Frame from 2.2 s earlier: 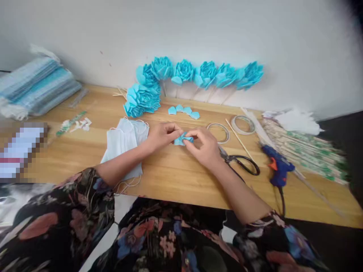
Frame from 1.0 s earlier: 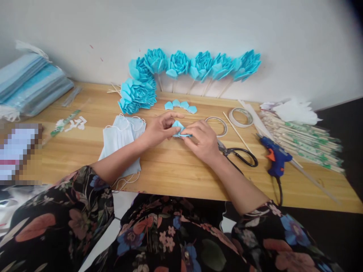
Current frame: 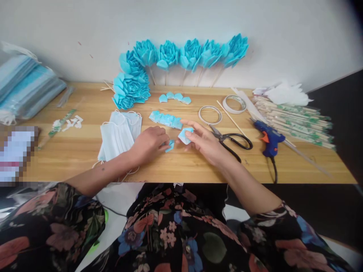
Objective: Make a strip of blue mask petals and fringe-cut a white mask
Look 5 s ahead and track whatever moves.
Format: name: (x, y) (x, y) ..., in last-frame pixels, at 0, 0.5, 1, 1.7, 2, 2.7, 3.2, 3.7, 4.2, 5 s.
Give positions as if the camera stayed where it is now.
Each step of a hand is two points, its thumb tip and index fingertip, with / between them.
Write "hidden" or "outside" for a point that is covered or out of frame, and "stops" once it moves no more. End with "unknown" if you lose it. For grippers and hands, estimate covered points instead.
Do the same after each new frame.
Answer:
folded blue mask petal: (185, 135) (179, 139) (178, 140) (197, 127) (185, 130) (184, 132) (184, 129) (181, 117) (180, 118) (177, 123)
left hand: (169, 143)/(165, 146) (159, 144)/(158, 147) (168, 133)/(168, 136) (165, 144)/(164, 148) (166, 141)/(166, 145) (164, 133)/(161, 138) (181, 128)/(175, 137) (182, 121)/(174, 125) (176, 122)/(171, 129) (178, 121)/(174, 125)
right hand: (184, 132)/(179, 121) (177, 137)/(172, 126) (174, 142)/(174, 123) (196, 123)/(194, 112) (183, 126)/(177, 117) (185, 130)/(177, 117) (182, 131)/(180, 113) (201, 99)/(187, 96) (183, 123)/(179, 107) (179, 128)/(175, 110)

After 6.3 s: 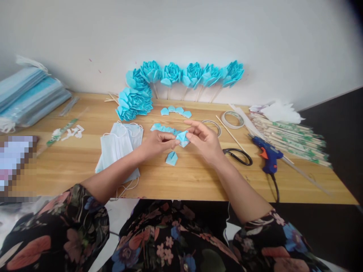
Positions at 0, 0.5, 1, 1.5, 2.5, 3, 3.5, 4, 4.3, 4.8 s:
folded blue mask petal: (183, 138) (178, 129) (180, 134) (175, 135) (175, 136) (175, 136) (175, 134) (175, 134) (177, 137) (177, 137)
left hand: (181, 142)/(172, 150) (177, 132)/(169, 143) (181, 135)/(179, 134) (178, 135)/(168, 141) (176, 135)/(169, 141) (176, 135)/(169, 141) (173, 132)/(167, 139) (173, 132)/(167, 139) (177, 133)/(171, 142) (179, 132)/(173, 143)
right hand: (185, 134)/(183, 123) (180, 138)/(181, 137) (182, 138)/(186, 139) (185, 136)/(182, 136) (186, 136)/(185, 138) (183, 137)/(183, 141) (188, 130)/(187, 129) (182, 134)/(183, 129) (181, 136)/(184, 137) (182, 136)/(184, 137)

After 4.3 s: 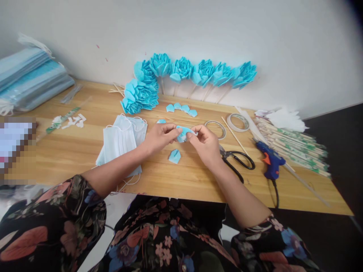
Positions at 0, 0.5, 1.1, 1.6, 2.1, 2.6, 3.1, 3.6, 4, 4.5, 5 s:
right hand: (187, 134)/(190, 135) (188, 134)/(190, 135) (189, 137)/(187, 135) (188, 135)/(183, 134) (187, 138)/(179, 135) (188, 135)/(187, 126) (187, 136)/(186, 126) (183, 140)/(183, 135) (187, 136)/(186, 137) (187, 134)/(191, 135) (190, 132)/(190, 125)

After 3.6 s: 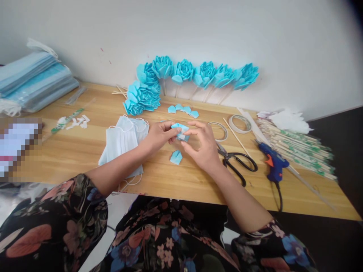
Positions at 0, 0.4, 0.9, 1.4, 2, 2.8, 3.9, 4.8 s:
left hand: (184, 129)/(179, 134) (187, 131)/(181, 136) (188, 132)/(180, 139) (187, 136)/(178, 139) (186, 139)/(179, 141) (188, 135)/(179, 140) (184, 127)/(180, 134) (188, 133)/(183, 136)
right hand: (184, 141)/(184, 136) (188, 137)/(188, 138) (189, 135)/(193, 136) (191, 133)/(191, 126) (193, 133)/(191, 126) (191, 136)/(191, 137) (191, 136)/(190, 138) (188, 137)/(190, 138)

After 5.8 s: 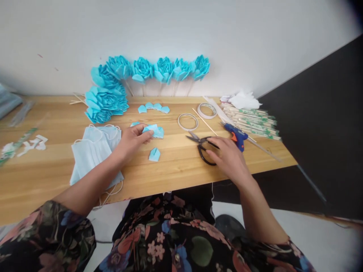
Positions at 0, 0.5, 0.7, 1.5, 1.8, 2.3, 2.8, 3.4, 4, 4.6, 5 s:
folded blue mask petal: (151, 131) (155, 131) (155, 131) (163, 143) (162, 142) (163, 143) (173, 152) (185, 127) (190, 126) (187, 130) (177, 126)
thin roll of double-sided tape: (188, 122) (188, 122) (188, 122) (180, 123) (178, 124) (176, 128) (178, 137) (186, 132) (188, 133) (187, 132) (184, 127)
black-handled scissors: (204, 145) (204, 145) (204, 145) (204, 145) (204, 145) (204, 145) (204, 145) (215, 144) (203, 160) (202, 157) (209, 146)
left hand: (155, 132)/(151, 136) (157, 133)/(152, 138) (159, 134)/(152, 139) (164, 144)/(165, 146) (163, 143)/(166, 143) (159, 142)/(168, 142) (169, 152)/(175, 155) (188, 130)/(180, 134) (195, 128)/(187, 131) (191, 133)/(185, 134) (181, 128)/(176, 130)
right hand: (208, 148)/(206, 139) (211, 141)/(209, 132) (197, 130)/(193, 126) (178, 136)/(175, 136) (176, 136)/(174, 136) (173, 141)/(171, 142) (188, 147)/(184, 144) (217, 155)/(219, 137) (206, 149)/(186, 156) (205, 150)/(185, 153) (209, 139)/(197, 147)

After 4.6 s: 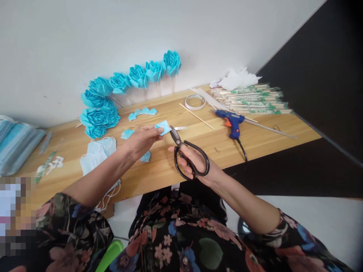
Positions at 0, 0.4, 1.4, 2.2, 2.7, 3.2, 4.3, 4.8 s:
folded blue mask petal: (163, 128) (154, 126) (149, 144) (142, 146) (144, 146) (146, 147) (146, 139) (147, 137)
black-handled scissors: (185, 151) (192, 138) (214, 138) stops
left hand: (166, 130)/(164, 131) (157, 127)/(155, 130) (150, 144)/(150, 149) (144, 147)/(143, 155) (143, 149)/(142, 154) (144, 149)/(141, 153) (145, 143)/(143, 146) (147, 143)/(144, 148)
right hand: (180, 144)/(168, 150) (185, 132)/(181, 142) (171, 132)/(171, 135) (146, 147)/(151, 150) (147, 144)/(149, 147) (151, 130)/(149, 132) (148, 141)/(145, 131) (149, 138)/(147, 129)

